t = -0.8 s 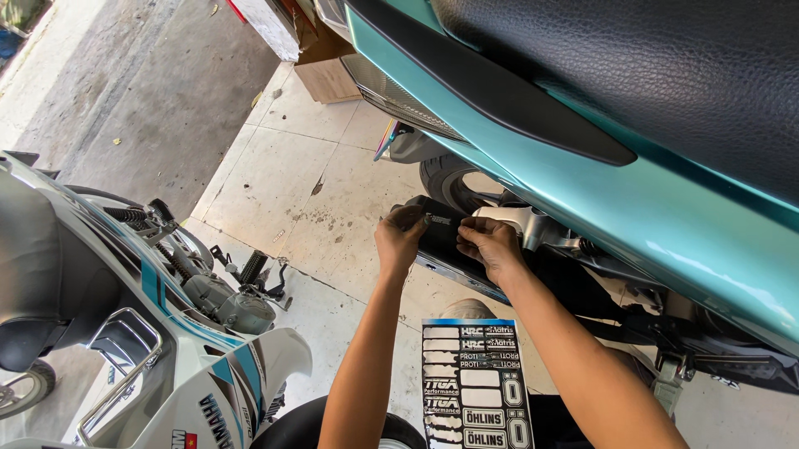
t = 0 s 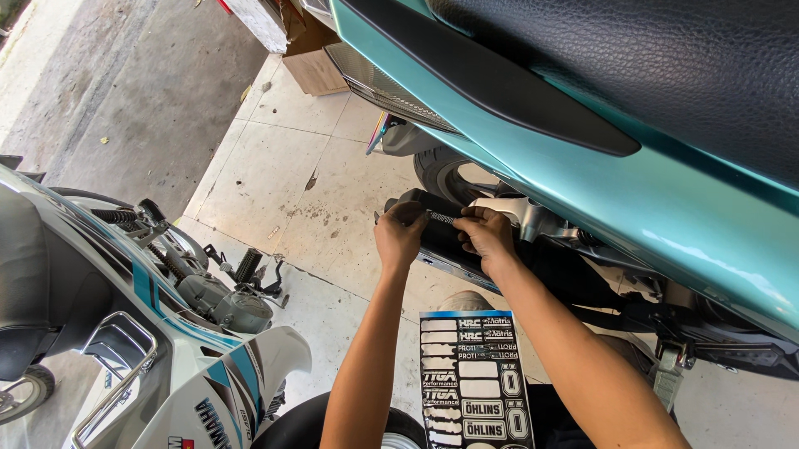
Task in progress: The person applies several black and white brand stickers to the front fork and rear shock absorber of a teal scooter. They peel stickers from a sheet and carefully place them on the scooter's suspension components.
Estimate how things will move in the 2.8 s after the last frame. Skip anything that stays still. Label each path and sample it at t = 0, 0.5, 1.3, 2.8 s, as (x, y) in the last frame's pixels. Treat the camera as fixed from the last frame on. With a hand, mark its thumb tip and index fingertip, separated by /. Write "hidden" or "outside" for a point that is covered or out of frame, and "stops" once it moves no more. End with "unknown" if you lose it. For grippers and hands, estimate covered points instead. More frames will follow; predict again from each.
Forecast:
left hand: (427, 216)/(421, 205) (429, 219)/(421, 208) (427, 217)/(417, 205) (436, 216)/(401, 208)
right hand: (450, 221)/(461, 213) (454, 221)/(466, 215) (454, 221)/(467, 211) (466, 238)/(473, 231)

